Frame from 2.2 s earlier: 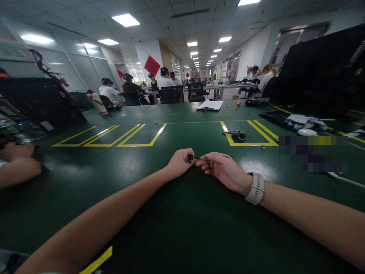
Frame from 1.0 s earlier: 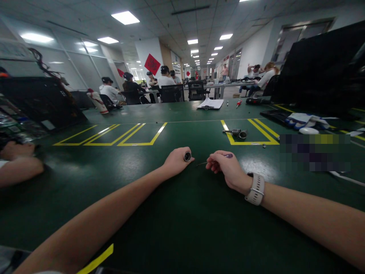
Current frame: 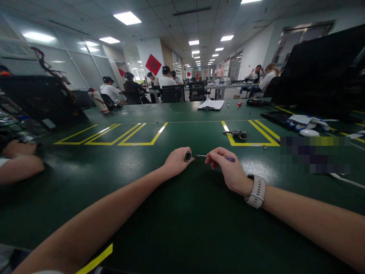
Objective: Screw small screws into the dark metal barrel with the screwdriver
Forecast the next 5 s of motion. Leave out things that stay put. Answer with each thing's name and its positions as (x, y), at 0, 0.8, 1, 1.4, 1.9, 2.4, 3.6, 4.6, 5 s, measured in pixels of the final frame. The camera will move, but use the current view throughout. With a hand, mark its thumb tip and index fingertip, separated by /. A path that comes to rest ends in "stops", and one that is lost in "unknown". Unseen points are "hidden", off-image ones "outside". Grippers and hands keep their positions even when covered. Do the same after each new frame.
dark metal barrel: (188, 156) (186, 154) (188, 157) (192, 161) (192, 162) (192, 162) (191, 159) (190, 158) (192, 160)
purple-handled screwdriver: (218, 158) (204, 171) (212, 163) (206, 173) (214, 159) (211, 158) (217, 157) (212, 160) (213, 161)
right hand: (209, 154)/(208, 158) (198, 176)/(192, 175) (204, 162)/(197, 167) (201, 175)/(195, 176) (207, 159)/(206, 162) (208, 155)/(208, 158) (215, 155)/(215, 158) (203, 162)/(200, 163) (207, 162)/(206, 166)

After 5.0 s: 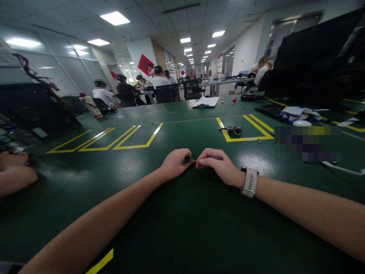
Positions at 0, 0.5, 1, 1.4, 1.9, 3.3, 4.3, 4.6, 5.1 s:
dark metal barrel: (186, 160) (186, 159) (182, 156) (186, 160) (188, 162) (184, 155) (173, 147) (176, 148) (177, 148)
purple-handled screwdriver: (206, 159) (206, 157) (204, 156) (205, 156) (205, 157) (209, 154) (204, 155) (221, 142) (208, 151)
left hand: (192, 161)/(189, 161) (190, 160)/(187, 162) (190, 156)/(185, 158) (192, 159)/(188, 162) (191, 160)/(189, 164) (187, 156)/(185, 158) (181, 148)/(176, 149) (183, 150)/(178, 149) (184, 151)/(179, 148)
right hand: (200, 160)/(199, 164) (200, 157)/(200, 160) (200, 155)/(199, 157) (202, 155)/(202, 158) (203, 156)/(203, 158) (205, 151)/(206, 155) (204, 160)/(196, 160) (219, 146)/(213, 146) (207, 156)/(202, 156)

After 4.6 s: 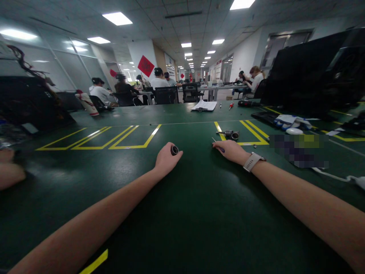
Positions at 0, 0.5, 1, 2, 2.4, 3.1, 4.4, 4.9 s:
dark metal barrel: (175, 150) (176, 150) (175, 148) (187, 159) (189, 158) (189, 160) stops
purple-handled screwdriver: (218, 145) (206, 154) (194, 193) (214, 167) (209, 179) (206, 176) (205, 182) (205, 181)
small screw: hidden hidden hidden (197, 184) (190, 170) (191, 162) hidden hidden
left hand: (181, 152)/(177, 151) (183, 153)/(178, 150) (182, 149)/(178, 148) (189, 165)/(191, 151) (190, 164)/(190, 152) (190, 164)/(191, 154) (192, 162)/(193, 155) (192, 161)/(193, 155)
right hand: (217, 149)/(211, 149) (205, 158)/(200, 158) (198, 203)/(185, 202) (203, 160)/(209, 177) (197, 179)/(200, 186) (198, 177)/(195, 179) (199, 181)/(194, 181) (199, 180)/(194, 179)

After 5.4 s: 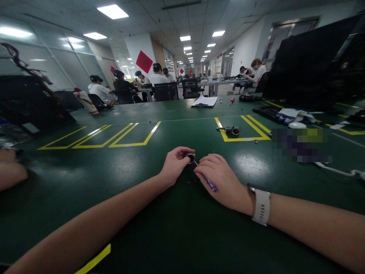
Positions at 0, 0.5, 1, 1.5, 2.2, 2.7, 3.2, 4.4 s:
purple-handled screwdriver: (205, 177) (207, 176) (206, 177) (207, 176) (218, 165) (215, 170) (215, 176) (219, 168)
small screw: (194, 182) (194, 182) (194, 182) (194, 182) (194, 182) (197, 183) (196, 163) hidden
right hand: (199, 174)/(194, 175) (200, 175)/(195, 176) (200, 175)/(194, 175) (201, 174)/(196, 176) (209, 154)/(215, 172) (200, 163)/(208, 183) (202, 172)/(206, 182) (207, 158)/(209, 175)

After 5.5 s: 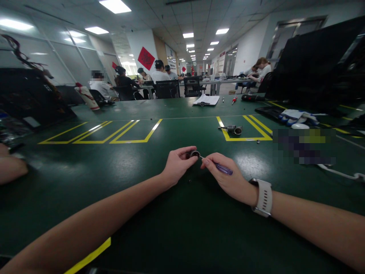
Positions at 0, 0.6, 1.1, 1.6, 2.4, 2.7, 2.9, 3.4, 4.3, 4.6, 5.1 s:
purple-handled screwdriver: (216, 165) (215, 167) (214, 169) (213, 169) (212, 169) (211, 177) (217, 170) (214, 168) (216, 170) (216, 167) (222, 164)
small screw: (190, 180) (190, 180) (190, 180) (190, 180) (194, 183) (191, 178) (198, 174) stops
left hand: (199, 158)/(197, 147) (196, 156)/(197, 148) (197, 157)/(198, 149) (193, 156)/(192, 146) (193, 157)/(191, 149) (193, 156)/(192, 147) stops
right hand: (205, 162)/(204, 170) (205, 164)/(202, 170) (203, 166)/(201, 172) (205, 160)/(209, 178) (199, 164)/(204, 180) (198, 169)/(204, 188) (205, 163)/(204, 178) (201, 160)/(202, 176) (202, 164)/(204, 179) (205, 162)/(205, 174) (209, 154)/(217, 172)

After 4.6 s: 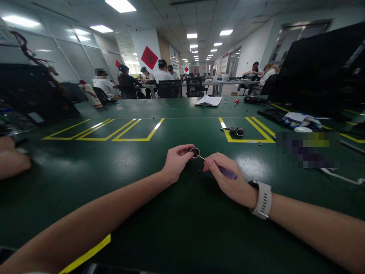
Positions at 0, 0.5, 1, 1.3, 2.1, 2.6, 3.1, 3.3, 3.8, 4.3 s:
dark metal barrel: (194, 152) (194, 153) (195, 153) (194, 153) (197, 156) (198, 158) (197, 157) (197, 156) (187, 148) (184, 150)
purple-handled screwdriver: (218, 167) (224, 164) (217, 162) (213, 180) (214, 178) (214, 178) (212, 180) (213, 179) (213, 154) (206, 151)
left hand: (196, 153)/(195, 146) (195, 153)/(195, 146) (196, 153)/(196, 147) (196, 153)/(196, 148) (197, 156)/(199, 149) (198, 157)/(200, 151) (198, 157)/(201, 151) (198, 156)/(200, 151) (191, 155)/(192, 144) (192, 156)/(188, 151)
right hand: (207, 162)/(207, 173) (211, 154)/(219, 172) (206, 155)/(213, 170) (200, 176)/(207, 187) (201, 175)/(204, 181) (200, 174)/(204, 181) (199, 175)/(203, 181) (200, 175)/(203, 181) (211, 144)/(204, 156) (198, 152)/(200, 153)

